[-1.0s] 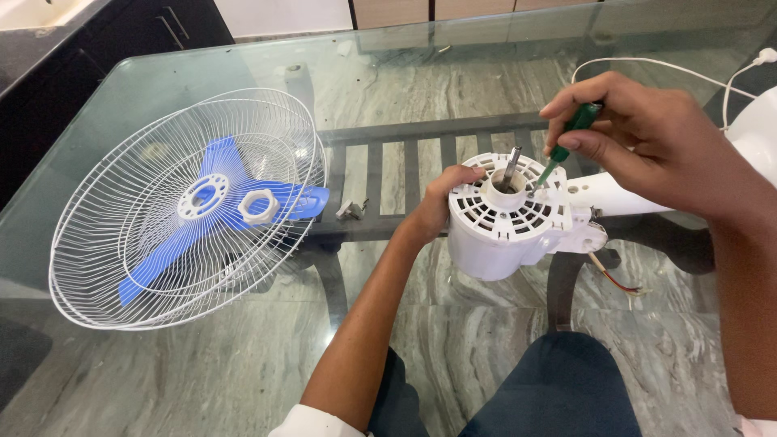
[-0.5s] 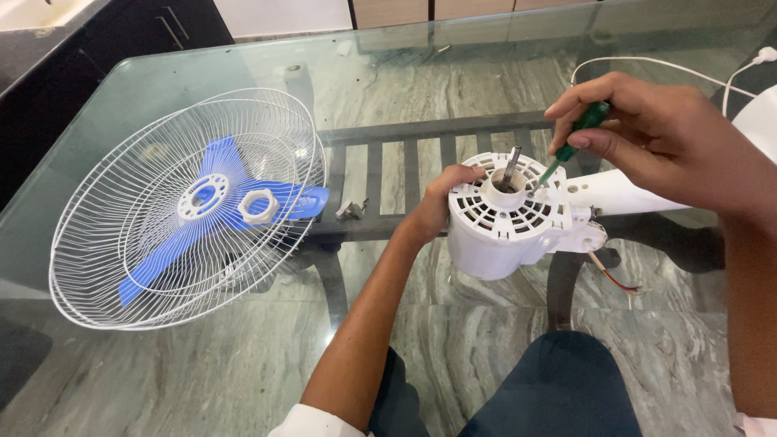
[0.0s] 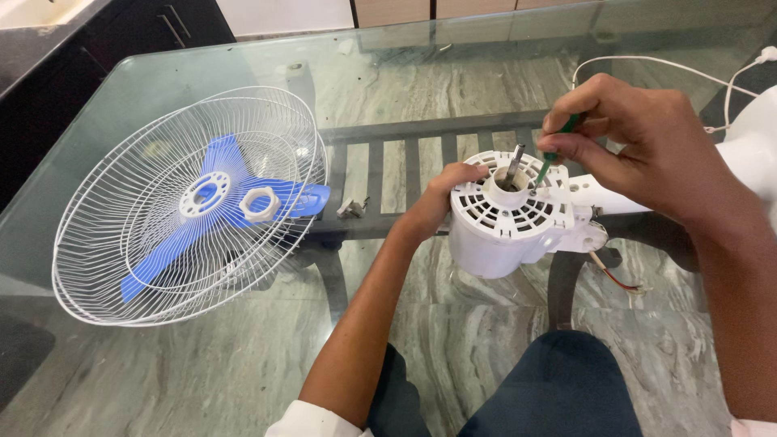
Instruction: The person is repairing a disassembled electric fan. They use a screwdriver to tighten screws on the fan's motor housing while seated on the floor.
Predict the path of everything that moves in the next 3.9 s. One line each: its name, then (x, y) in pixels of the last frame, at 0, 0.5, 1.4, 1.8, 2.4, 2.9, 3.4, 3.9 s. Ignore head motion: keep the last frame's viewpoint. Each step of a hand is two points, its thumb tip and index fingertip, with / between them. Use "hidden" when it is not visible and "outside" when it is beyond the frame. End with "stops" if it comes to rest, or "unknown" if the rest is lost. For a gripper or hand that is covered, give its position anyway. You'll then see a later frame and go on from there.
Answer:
left hand: (477, 167)/(489, 176) (547, 171)/(544, 126) (558, 150)/(571, 129) (580, 161)/(568, 134) (572, 158)/(572, 126) (559, 152)/(566, 128) (568, 155)/(573, 122) (566, 162)/(563, 145)
right hand: (555, 146)/(554, 121) (567, 125)/(555, 97) (572, 117)/(574, 85) (564, 126)/(593, 106) (573, 116)/(582, 86) (571, 125)/(580, 84) (568, 126)/(568, 94) (562, 132)/(553, 91)

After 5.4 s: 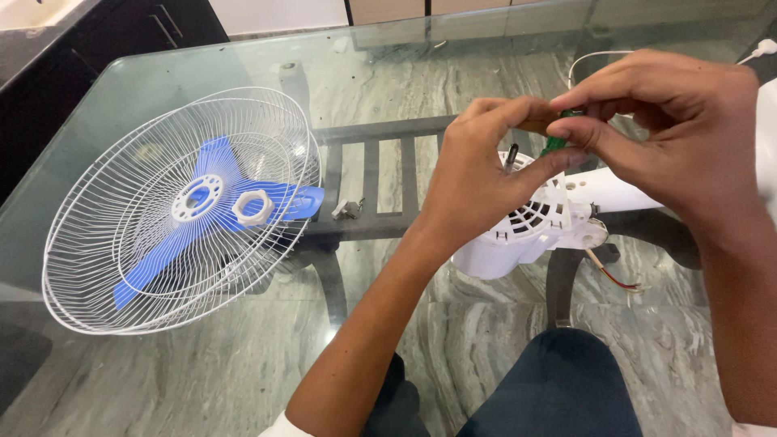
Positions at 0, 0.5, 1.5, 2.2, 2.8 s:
left hand: (577, 163)/(561, 122) (565, 158)/(557, 131) (555, 159)/(564, 149) (563, 158)/(550, 136) (554, 159)/(557, 142)
right hand: (561, 124)/(564, 94) (563, 126)/(563, 88) (571, 128)/(567, 101) (581, 124)/(558, 93) (570, 121)/(567, 92)

